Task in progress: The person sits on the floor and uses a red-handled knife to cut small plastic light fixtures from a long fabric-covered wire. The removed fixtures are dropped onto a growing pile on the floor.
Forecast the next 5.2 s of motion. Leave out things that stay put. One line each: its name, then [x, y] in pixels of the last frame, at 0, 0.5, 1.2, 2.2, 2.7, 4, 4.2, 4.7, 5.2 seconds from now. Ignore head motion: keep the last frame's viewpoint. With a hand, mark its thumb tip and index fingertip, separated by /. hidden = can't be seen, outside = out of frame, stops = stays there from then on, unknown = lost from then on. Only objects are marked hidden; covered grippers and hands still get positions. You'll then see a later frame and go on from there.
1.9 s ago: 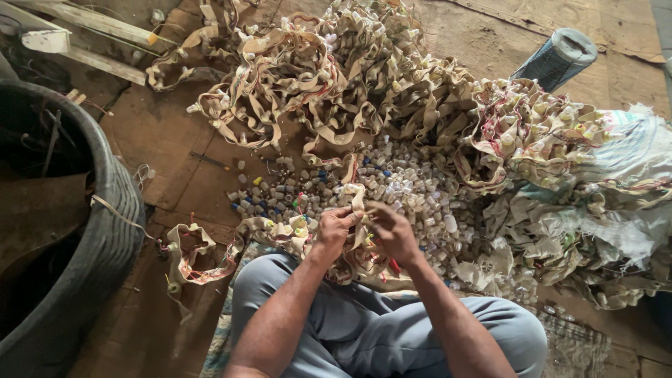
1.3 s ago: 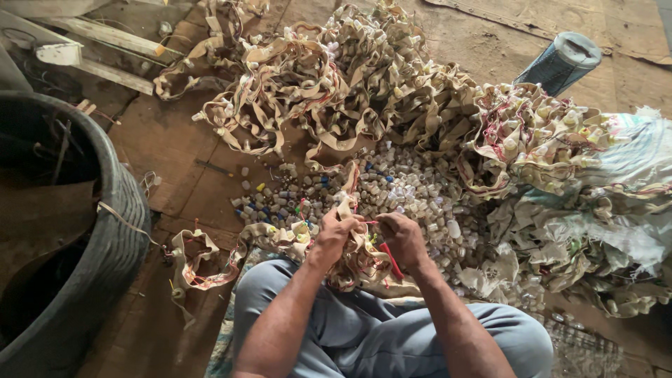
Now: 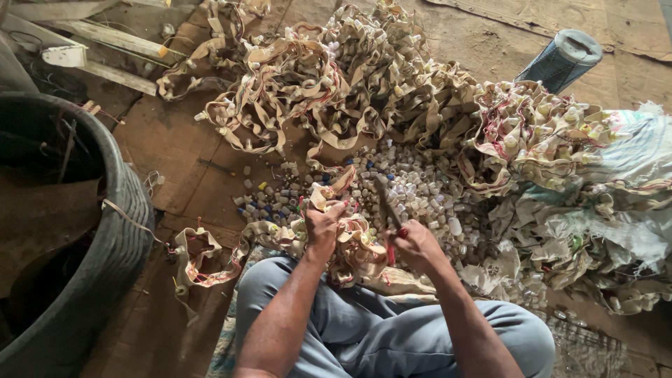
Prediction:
red-handled cutting pliers: [396, 225] [376, 238] [375, 237] [390, 250] stops
long beige fabric-covered wire: [348, 239] [346, 239] [347, 239] [369, 234] [359, 243] stops
small white plastic light fixture: hidden hidden hidden hidden [371, 220] [373, 219] [372, 220] [402, 205] hidden
left hand: [343, 202]/[340, 190] [340, 200]/[337, 192] [343, 202]/[338, 190] [373, 242]/[373, 227] [368, 222]/[370, 226] [369, 221]/[370, 226] [367, 220]/[367, 227] [368, 218]/[361, 231] [367, 219]/[361, 226]
right hand: [390, 236]/[394, 241] [374, 253]/[378, 255] [373, 250]/[362, 245] [390, 216]/[384, 211] [380, 219]/[374, 215] [380, 226]/[378, 223] [382, 225]/[385, 218] [397, 214]/[404, 200] [386, 215]/[381, 215]

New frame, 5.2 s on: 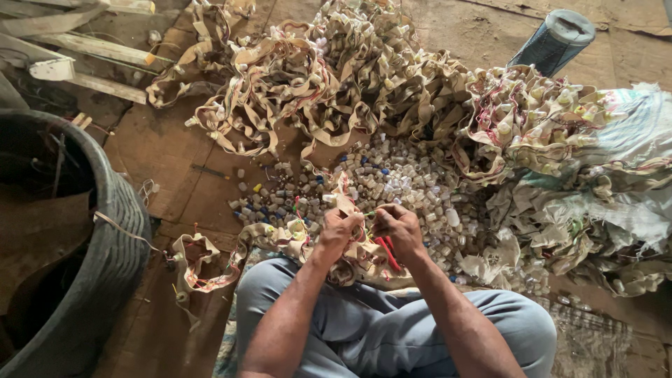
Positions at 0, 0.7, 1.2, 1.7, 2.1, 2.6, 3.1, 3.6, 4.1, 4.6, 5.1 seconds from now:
red-handled cutting pliers: [384, 245] [386, 238] [382, 234] [396, 212] [372, 235] stops
long beige fabric-covered wire: [354, 243] [351, 238] [351, 239] [346, 236] [342, 236] [341, 237] [342, 236] [344, 237] [339, 237] stops
left hand: [362, 215]/[356, 222] [351, 210]/[343, 209] [347, 209]/[339, 205] [336, 205]/[323, 198] [330, 202]/[319, 197] [330, 201]/[320, 196] [333, 204]/[323, 197] [337, 210]/[332, 201] [329, 201]/[319, 193] [328, 199]/[332, 197] [329, 209]/[323, 199]
right hand: [381, 211]/[375, 211] [384, 240]/[397, 229] [372, 242]/[389, 242] [393, 216]/[392, 226] [379, 252]/[378, 248] [371, 254]/[377, 244] [370, 253]/[373, 239] [385, 255]/[380, 244] [382, 245]/[379, 238] [380, 253]/[376, 240] [377, 252]/[376, 241]

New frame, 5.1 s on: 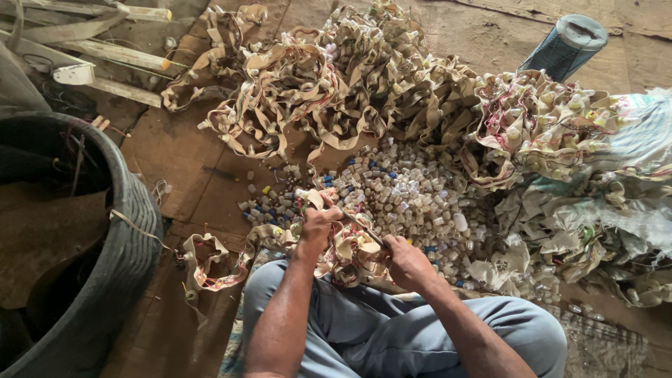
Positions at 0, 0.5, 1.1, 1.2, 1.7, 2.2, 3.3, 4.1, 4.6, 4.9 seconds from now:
red-handled cutting pliers: [379, 240] [380, 243] [379, 240] [378, 239] [384, 238] [383, 238] [382, 232] [402, 249] [415, 267] [415, 267]
long beige fabric-covered wire: [348, 240] [346, 244] [344, 242] [344, 241] [348, 240] [352, 239] [348, 238] [358, 240] [368, 244] [361, 242]
left hand: [338, 213]/[333, 203] [337, 221]/[333, 209] [337, 210]/[327, 200] [334, 210]/[327, 201] [340, 208]/[332, 197] [344, 210]/[337, 200] [342, 207]/[332, 200] [348, 224]/[350, 220] [372, 237]/[366, 231] [364, 220]/[365, 221]
right hand: [386, 257]/[385, 246] [388, 251]/[385, 244] [373, 250]/[380, 250] [374, 251]/[377, 247] [386, 248]/[386, 242] [386, 248]/[386, 239] [377, 242]/[374, 247] [385, 242]/[398, 240] [377, 212]/[373, 216] [370, 218]/[367, 222]

